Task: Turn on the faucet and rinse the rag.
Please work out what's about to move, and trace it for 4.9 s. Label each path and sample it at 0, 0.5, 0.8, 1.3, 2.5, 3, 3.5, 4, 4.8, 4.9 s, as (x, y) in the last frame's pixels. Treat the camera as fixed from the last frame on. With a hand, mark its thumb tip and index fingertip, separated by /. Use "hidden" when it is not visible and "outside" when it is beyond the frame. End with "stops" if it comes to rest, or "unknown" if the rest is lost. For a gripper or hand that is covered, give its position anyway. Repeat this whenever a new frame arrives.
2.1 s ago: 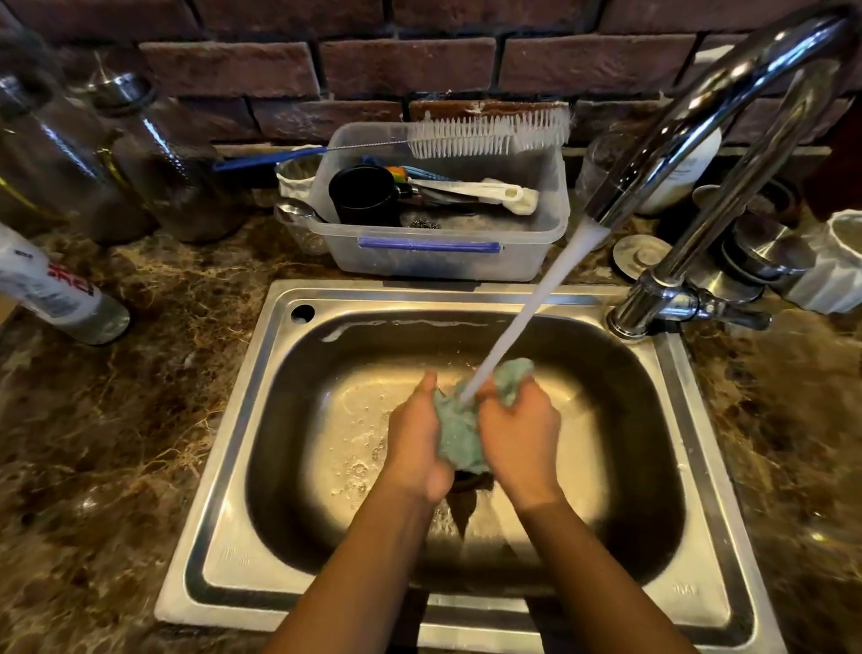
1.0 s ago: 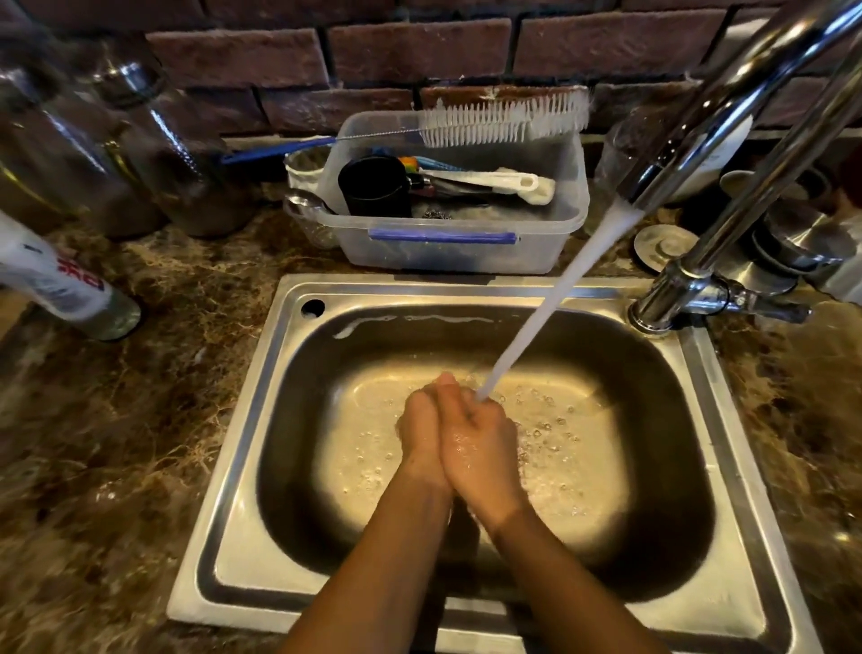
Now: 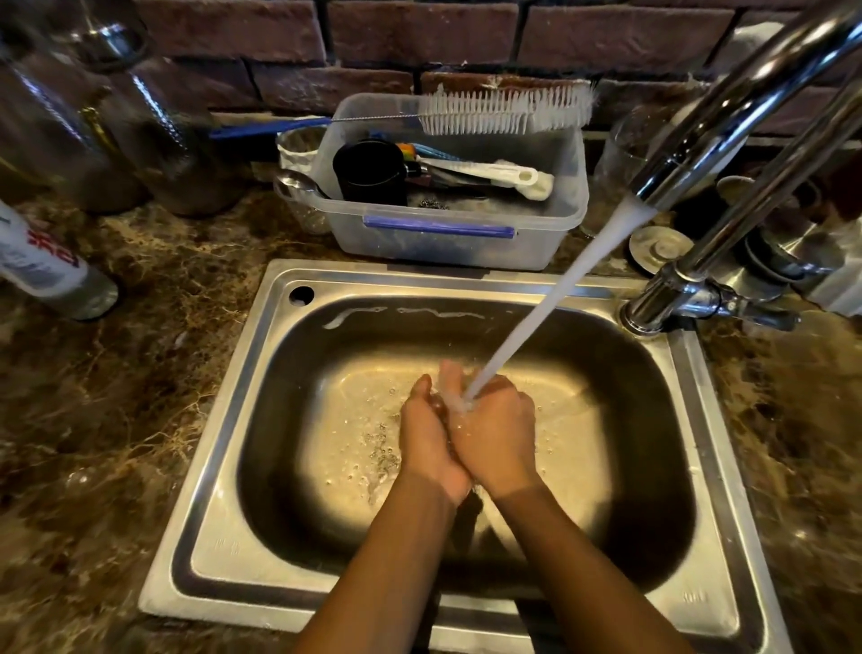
left hand: (448, 371)/(472, 391) (452, 365)/(465, 385) (444, 368)/(468, 377) (435, 359)/(429, 401) (461, 363)/(468, 405) (437, 377)/(460, 387) (456, 375)/(469, 390) (447, 367)/(477, 386) (456, 369)/(479, 396) (452, 365)/(476, 393)
right hand: (442, 368)/(447, 399) (478, 388)/(457, 404) (455, 384)/(451, 401) (466, 384)/(444, 407) (477, 387)/(461, 407) (436, 372)/(424, 412) (473, 392)/(457, 400) (456, 372)/(447, 404) (463, 367)/(455, 381) (461, 372)/(444, 393)

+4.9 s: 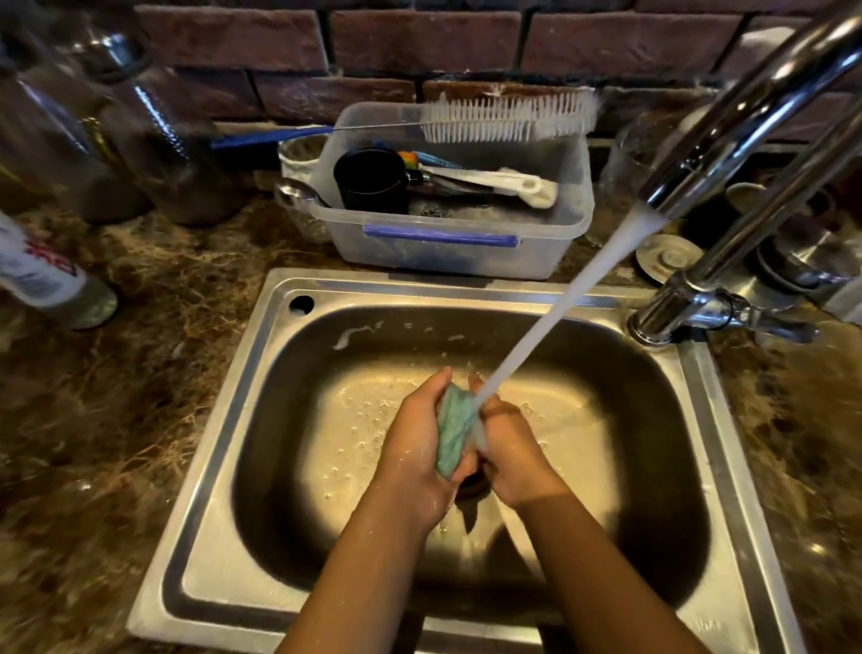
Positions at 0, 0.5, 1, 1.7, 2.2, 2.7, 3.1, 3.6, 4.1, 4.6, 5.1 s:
green and pink rag: (454, 427) (451, 415) (448, 402) (472, 446) (445, 422) (473, 438) (455, 431) (459, 418) (467, 430) (469, 413) (476, 439)
left hand: (453, 377)/(479, 406) (440, 374)/(467, 393) (449, 359)/(473, 379) (451, 362)/(494, 382) (451, 364)/(484, 382) (461, 355)/(496, 380) (443, 374)/(465, 383) (464, 374)/(482, 399) (460, 374)/(490, 395) (461, 376)/(492, 396) (446, 384)/(490, 409)
right hand: (463, 383)/(445, 405) (458, 382)/(444, 416) (458, 383)/(438, 422) (461, 366)/(452, 378) (451, 371)/(431, 410) (479, 384)/(465, 402) (467, 370)/(451, 419) (476, 379)/(455, 410) (468, 379)/(456, 406) (459, 378)/(464, 373) (503, 367)/(477, 399)

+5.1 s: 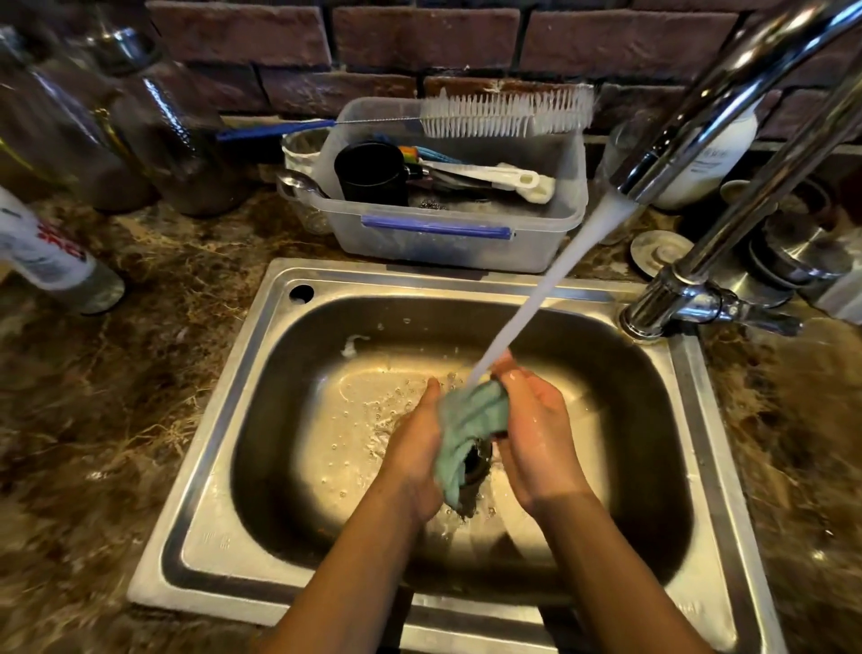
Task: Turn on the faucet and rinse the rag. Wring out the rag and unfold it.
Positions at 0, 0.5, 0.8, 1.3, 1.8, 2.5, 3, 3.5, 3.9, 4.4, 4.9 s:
green and pink rag: (466, 425) (436, 400) (450, 394) (471, 407) (471, 398) (485, 402) (490, 404) (469, 401) (387, 319) (386, 319) (418, 357)
chrome faucet handle: (770, 321) (770, 321) (770, 321) (770, 321) (754, 313) (736, 315) (759, 319) stops
left hand: (439, 371)/(482, 398) (440, 356)/(484, 365) (430, 346)/(453, 356) (459, 362)/(488, 363) (465, 356)/(502, 365) (484, 355)/(502, 359) (487, 359)/(513, 349) (429, 382)/(440, 367) (327, 405)/(342, 393) (418, 414)/(398, 315) (409, 378)/(435, 380)
right hand: (493, 355)/(467, 385) (439, 343)/(447, 377) (461, 373)/(449, 374) (562, 357)/(554, 332) (690, 328)/(723, 305) (674, 318)/(714, 292) (524, 413)/(508, 397) (530, 279)/(512, 303) (405, 254)/(389, 242) (390, 223)/(350, 210) (453, 279)/(458, 261)

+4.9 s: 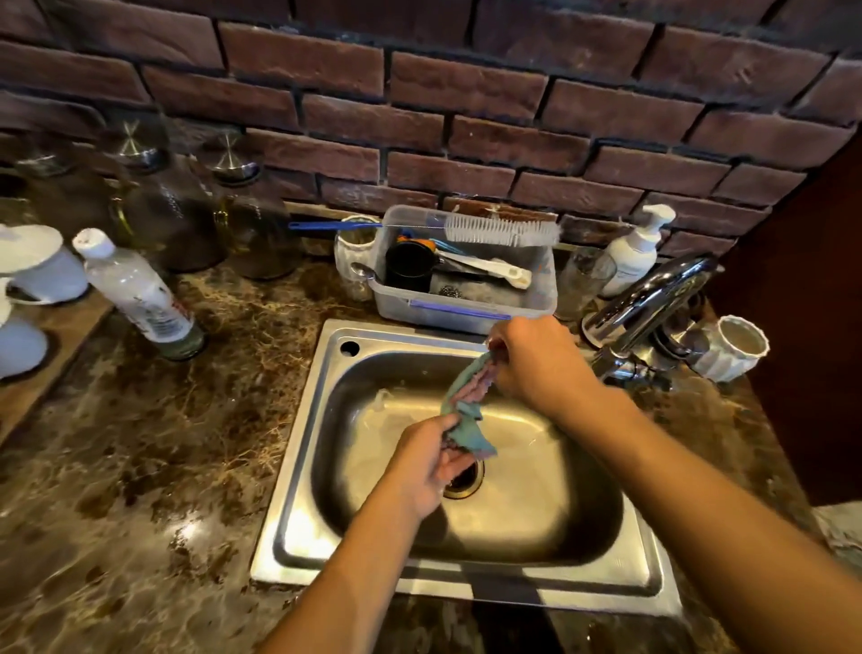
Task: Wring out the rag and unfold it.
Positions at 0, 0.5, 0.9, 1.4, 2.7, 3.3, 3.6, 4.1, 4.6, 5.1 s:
green and pink rag: (469, 405) (461, 439) (479, 454) (484, 434) (499, 394) (500, 391) (499, 385) (488, 382) (483, 387) (478, 417)
left hand: (459, 418)/(472, 418) (461, 437)/(468, 429) (475, 464)/(480, 439) (485, 439)/(478, 427) (501, 394)/(487, 389) (507, 389)/(488, 382) (506, 383)/(485, 380) (474, 393)/(470, 390) (466, 388)/(480, 388) (482, 416)/(483, 388)
right hand: (499, 362)/(498, 350) (481, 450)/(471, 419) (479, 470)/(485, 456) (477, 443)/(478, 414) (491, 401)/(499, 381) (482, 398)/(497, 380) (486, 388)/(500, 376) (474, 414)/(483, 388) (495, 374)/(509, 377) (506, 418)/(496, 401)

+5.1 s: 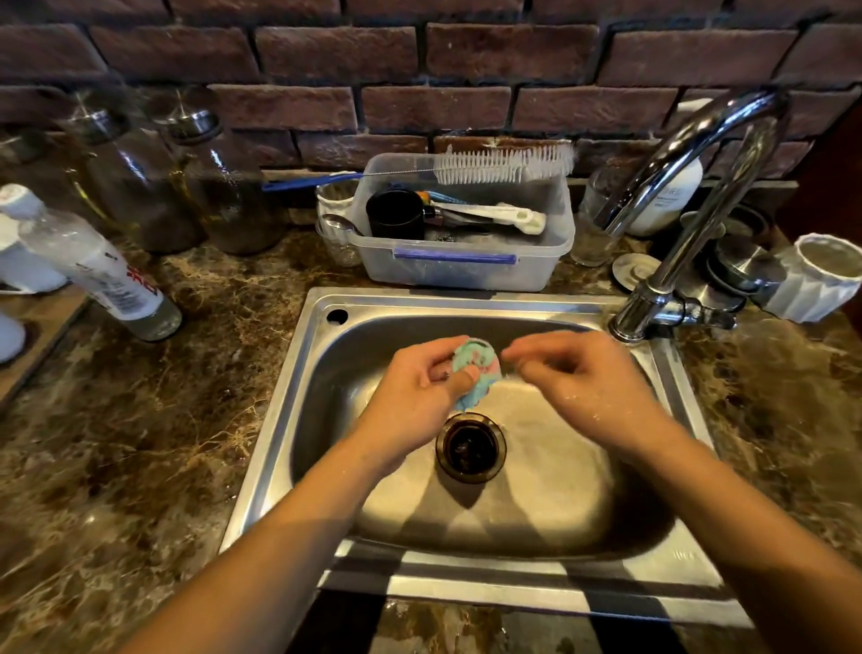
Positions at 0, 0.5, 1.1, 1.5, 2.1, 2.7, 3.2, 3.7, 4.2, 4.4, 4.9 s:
green and pink rag: (473, 371) (490, 375) (492, 360) (537, 384) (483, 382) (492, 367) (506, 350) (503, 377) (468, 390) (464, 385) (468, 370)
left hand: (475, 369)/(477, 336) (498, 395)/(503, 361) (489, 353)/(487, 333) (539, 339)/(516, 339) (489, 389)/(473, 382) (498, 393)/(491, 392) (550, 393)/(493, 389) (492, 353)/(466, 344) (486, 378)/(460, 377) (466, 385)/(448, 377) (473, 388)/(459, 389)
right hand: (505, 367)/(492, 348) (496, 377)/(492, 359) (493, 367)/(495, 364) (533, 338)/(432, 431) (471, 398)/(488, 384) (480, 363)/(492, 344) (463, 315)/(494, 321) (504, 352)/(471, 409) (446, 434)/(466, 431) (454, 402)/(473, 398) (463, 373)/(468, 354)

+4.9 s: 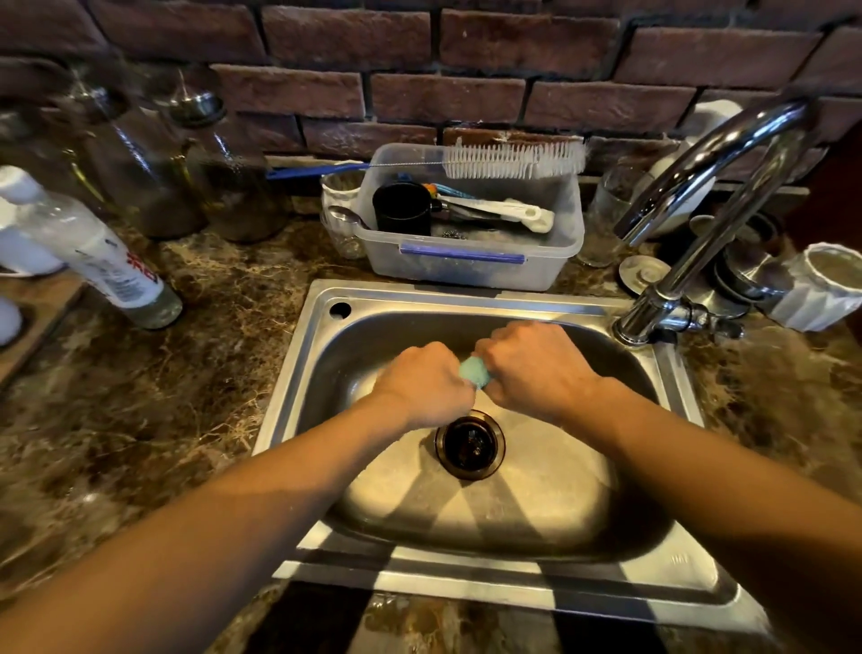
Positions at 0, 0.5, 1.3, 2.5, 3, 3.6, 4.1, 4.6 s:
green and pink rag: (473, 371) (429, 286) hidden hidden hidden outside outside outside
left hand: (477, 389)/(463, 389) (437, 279)/(457, 285) unknown
right hand: (468, 374)/(473, 355) (441, 346)/(455, 319) unknown

